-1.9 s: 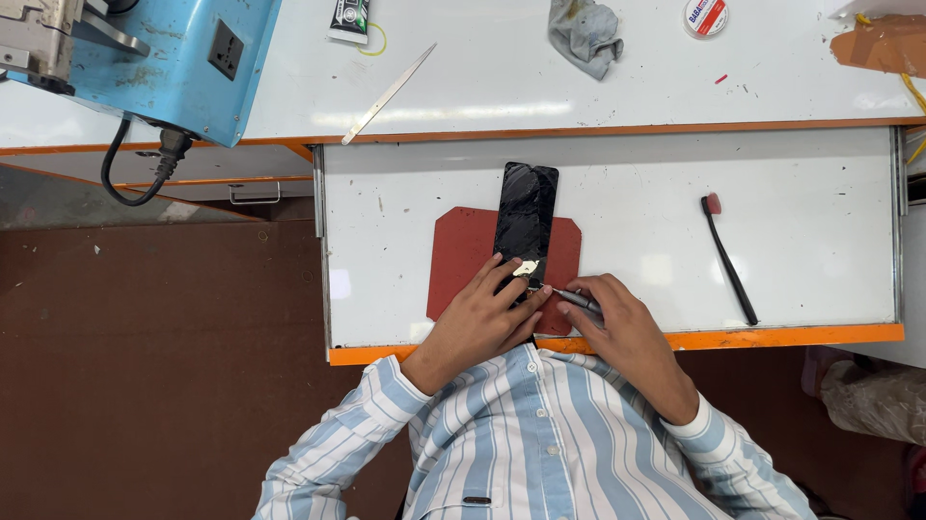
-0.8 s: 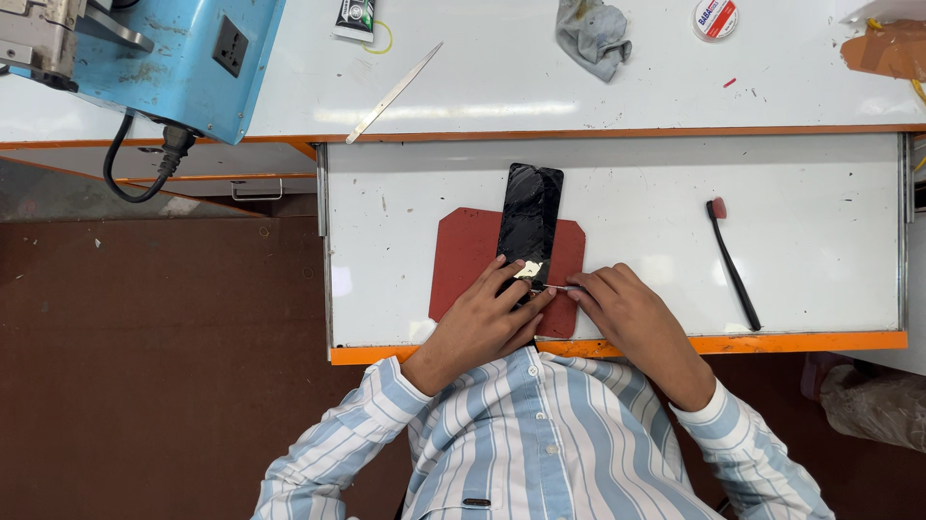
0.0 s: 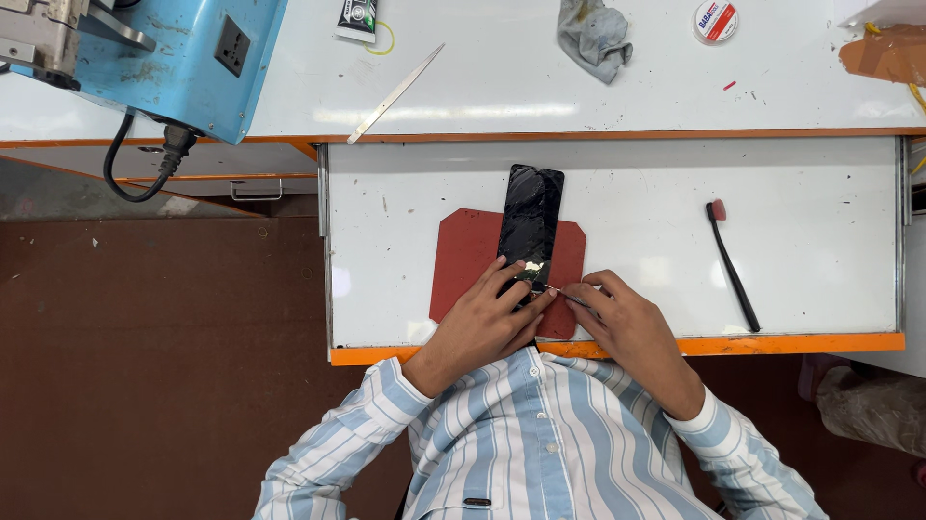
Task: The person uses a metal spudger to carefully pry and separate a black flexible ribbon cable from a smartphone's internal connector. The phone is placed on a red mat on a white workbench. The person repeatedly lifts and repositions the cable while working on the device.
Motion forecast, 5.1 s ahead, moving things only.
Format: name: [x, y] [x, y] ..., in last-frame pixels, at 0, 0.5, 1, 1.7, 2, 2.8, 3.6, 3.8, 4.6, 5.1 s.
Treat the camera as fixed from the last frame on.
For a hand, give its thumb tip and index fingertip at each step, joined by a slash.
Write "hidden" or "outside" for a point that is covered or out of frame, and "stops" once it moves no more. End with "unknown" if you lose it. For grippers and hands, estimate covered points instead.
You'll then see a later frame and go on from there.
left hand: [540, 323]/[552, 295] [540, 324]/[552, 296] [542, 324]/[553, 295] [541, 323]/[552, 295] [541, 323]/[550, 297] [527, 297]/[540, 267] [526, 292]/[541, 268] [527, 291]/[542, 269] [538, 291]/[540, 268] [543, 296]/[544, 270]
right hand: [574, 312]/[571, 293] [572, 311]/[574, 289] [579, 311]/[575, 294] [575, 298]/[571, 277] [574, 292]/[574, 276] [571, 300]/[573, 279] [573, 291]/[573, 271] [573, 300]/[570, 278] [571, 306]/[574, 283] [570, 305]/[574, 285]

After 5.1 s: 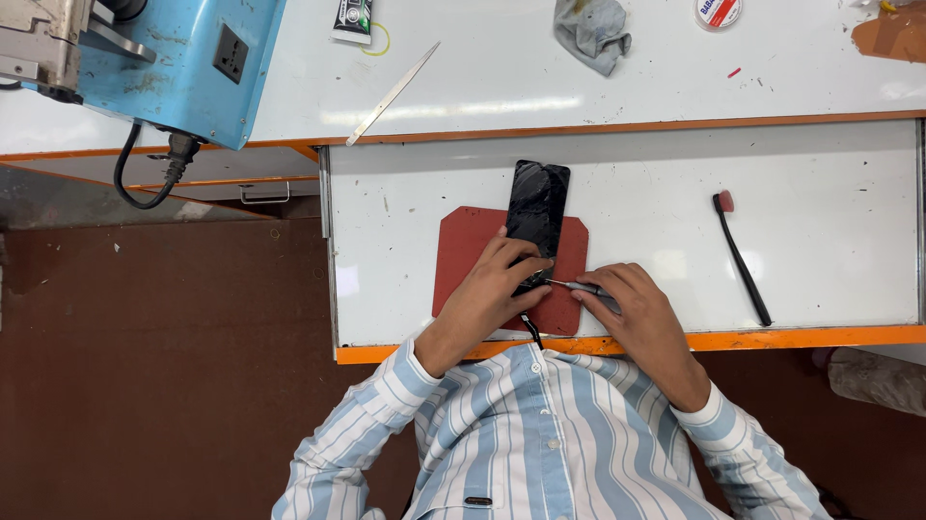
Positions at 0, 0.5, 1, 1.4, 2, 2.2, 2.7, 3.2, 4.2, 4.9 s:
black phone screen with ribbon cable: [535, 221] [578, 220] stops
silver metal spudger: [579, 286] [597, 291] [596, 297] [596, 298] [600, 297] [600, 298] [603, 296] [607, 295] [603, 293] [608, 287]
left hand: [549, 293]/[550, 267] [575, 290]/[576, 269] [577, 291]/[575, 268] [577, 293]/[576, 269] [582, 294]/[577, 269] [582, 299]/[578, 270] [585, 299]/[578, 270] [585, 297]/[582, 270] [595, 305]/[592, 283] [593, 295]/[593, 278]
right hand: [578, 301]/[581, 280] [590, 297]/[592, 280] [586, 306]/[592, 284] [588, 305]/[595, 287] [591, 306]/[593, 288] [596, 306]/[597, 286] [593, 302]/[592, 282] [602, 302]/[602, 283] [605, 291]/[600, 289] [608, 282]/[613, 277]

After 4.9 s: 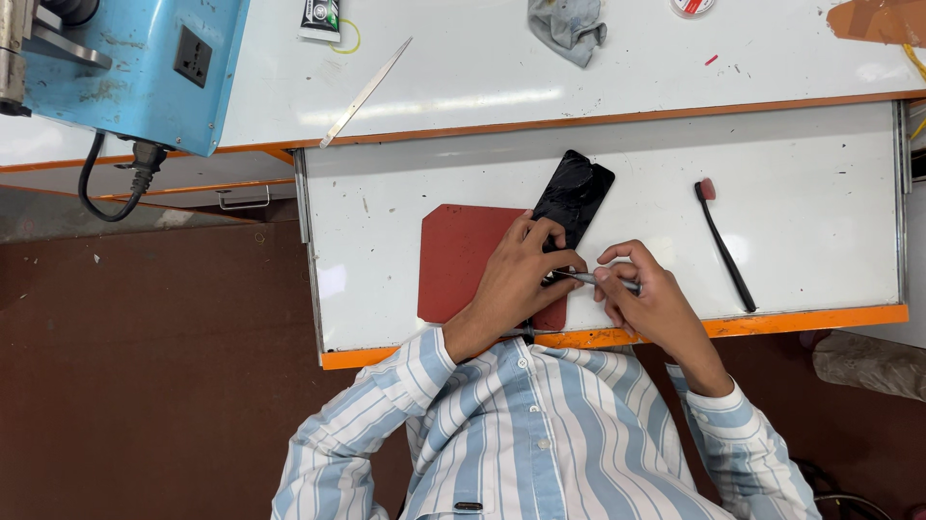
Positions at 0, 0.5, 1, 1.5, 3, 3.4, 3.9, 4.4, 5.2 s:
black phone screen with ribbon cable: [566, 212] [566, 212] [566, 212] [565, 213] [555, 208] stops
left hand: [581, 288]/[580, 272] [577, 287]/[578, 268] [579, 281]/[577, 262] [579, 280]/[577, 262] [552, 267]/[561, 249] [542, 282]/[556, 262] [542, 286]/[552, 266] [539, 276]/[549, 252] [583, 289]/[583, 268]

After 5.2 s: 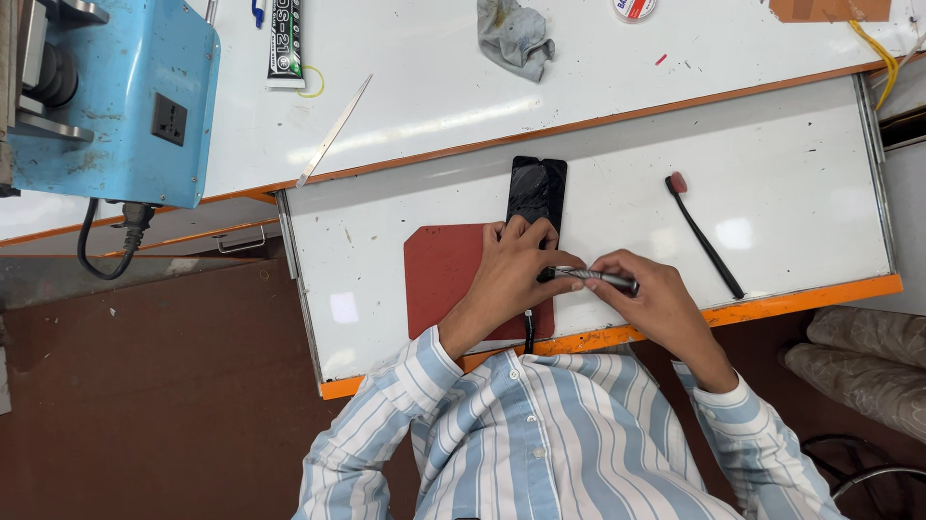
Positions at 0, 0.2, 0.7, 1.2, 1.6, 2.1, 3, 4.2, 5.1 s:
silver metal spudger: [593, 276] [594, 274] [597, 269] [598, 265] [593, 262] [593, 263] [596, 262] [597, 268] [605, 254]
left hand: [577, 292]/[575, 271] [580, 287]/[578, 268] [581, 284]/[576, 262] [584, 281]/[573, 261] [581, 281]/[574, 257] [580, 278]/[572, 258] [579, 278]/[571, 261] [577, 291]/[570, 256] [565, 263]/[570, 248]
right hand: [590, 287]/[594, 274] [589, 285]/[594, 260] [593, 277]/[591, 260] [597, 267]/[594, 254] [588, 269]/[586, 259] [587, 271]/[587, 259] [587, 271]/[584, 259] [589, 276]/[587, 265] [594, 261]/[593, 245]

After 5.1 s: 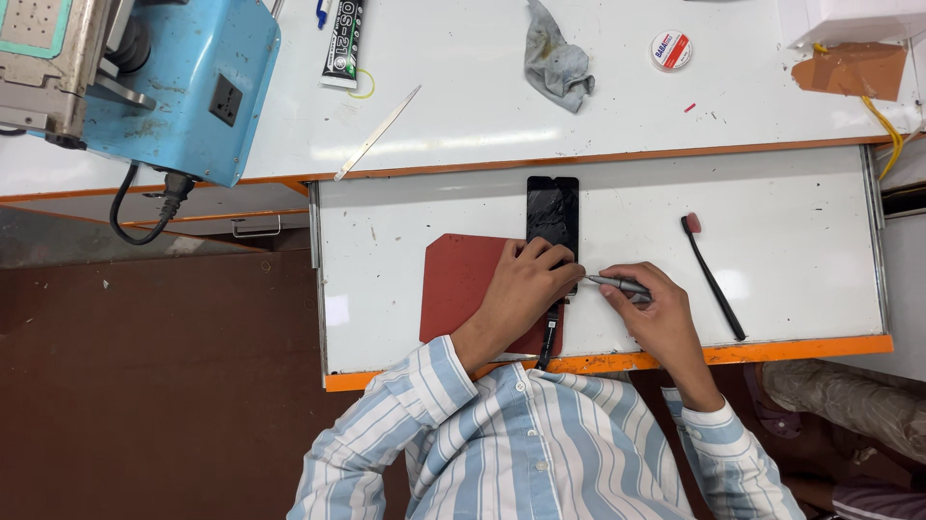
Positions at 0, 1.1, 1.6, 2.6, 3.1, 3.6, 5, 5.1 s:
silver metal spudger: [612, 283] [610, 282] [611, 281] [608, 282] [636, 275] [583, 282] stops
left hand: [571, 288]/[577, 274] [579, 292]/[576, 265] [591, 288]/[590, 271] [587, 295]/[584, 273] [557, 287]/[566, 256] [514, 308]/[537, 280] [542, 337]/[536, 295] [543, 337]/[538, 295]
right hand: [600, 288]/[600, 273] [597, 289]/[600, 278] [599, 283]/[601, 272] [598, 288]/[599, 278] [628, 279]/[626, 267] [580, 291]/[578, 275] stops

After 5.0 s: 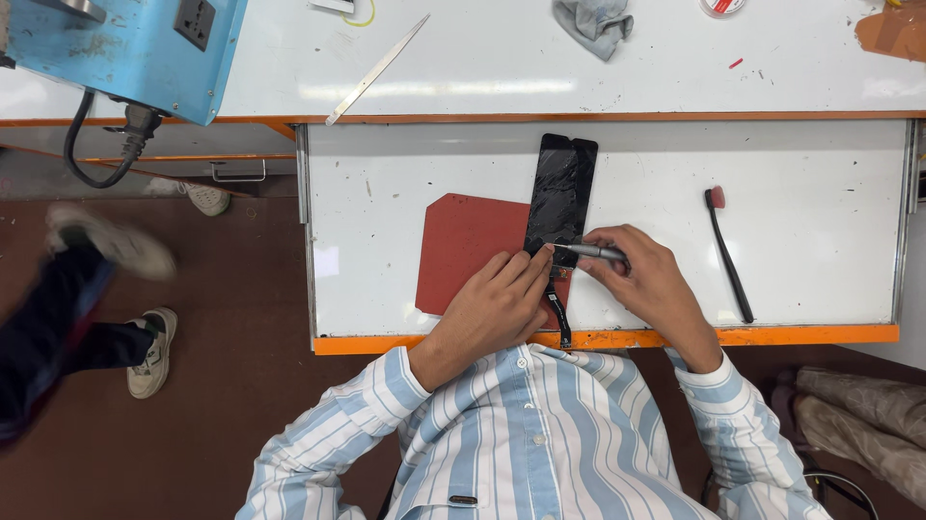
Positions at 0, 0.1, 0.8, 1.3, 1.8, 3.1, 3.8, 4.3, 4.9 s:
black phone screen with ribbon cable: [560, 199] [560, 199] [563, 200] [563, 200] [565, 199] [560, 201] [565, 217] [557, 231] [556, 229]
silver metal spudger: [589, 250] [588, 250] [589, 252] [588, 252] [590, 250] [579, 251] [571, 254] [552, 270] [549, 271]
left hand: [541, 305]/[538, 262] [541, 306]/[539, 262] [538, 308]/[550, 263] [540, 308]/[553, 264] [542, 309]/[554, 264] [537, 302]/[550, 263] [517, 291]/[533, 275] [482, 349]/[479, 332] [501, 295]/[527, 264]
right hand: [584, 264]/[590, 244] [586, 258]/[589, 246] [587, 260]/[598, 243] [600, 262]/[606, 249] [591, 268]/[602, 242] [580, 262]/[597, 249] [571, 267]/[586, 248] [552, 281]/[568, 266] [548, 283]/[565, 267]

